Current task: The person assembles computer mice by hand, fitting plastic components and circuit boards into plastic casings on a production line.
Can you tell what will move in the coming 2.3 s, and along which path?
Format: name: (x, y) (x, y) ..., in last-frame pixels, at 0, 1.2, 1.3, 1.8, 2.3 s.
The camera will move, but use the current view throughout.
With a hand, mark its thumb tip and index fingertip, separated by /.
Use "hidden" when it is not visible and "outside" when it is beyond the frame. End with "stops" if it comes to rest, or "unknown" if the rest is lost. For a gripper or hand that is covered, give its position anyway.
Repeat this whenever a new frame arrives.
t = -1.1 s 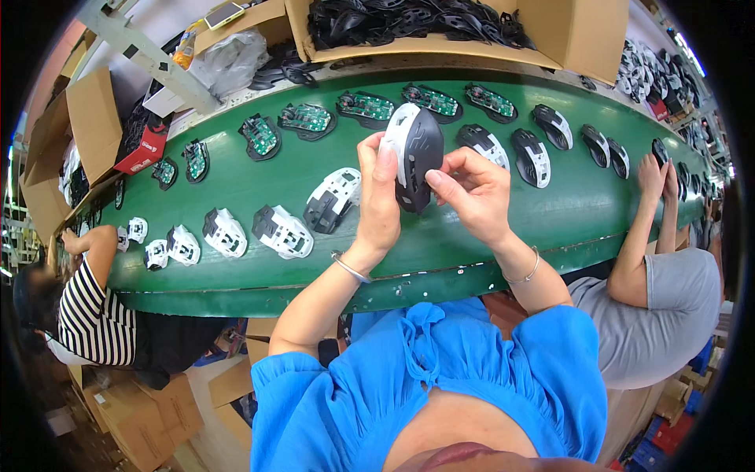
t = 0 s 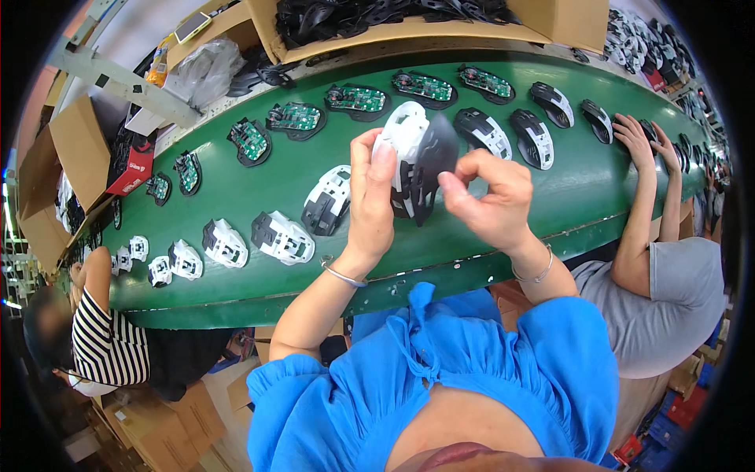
black and white mouse casing: (416, 159) (417, 195) (431, 206) (430, 222) (443, 160)
left hand: (383, 146)/(391, 132) (428, 228)/(405, 167) (419, 242)/(405, 186) (420, 252)/(407, 219) (384, 216)/(361, 171)
right hand: (438, 179)/(452, 181) (440, 193)/(444, 197) (457, 194)/(459, 203) (444, 238)/(429, 198) (435, 188)/(455, 158)

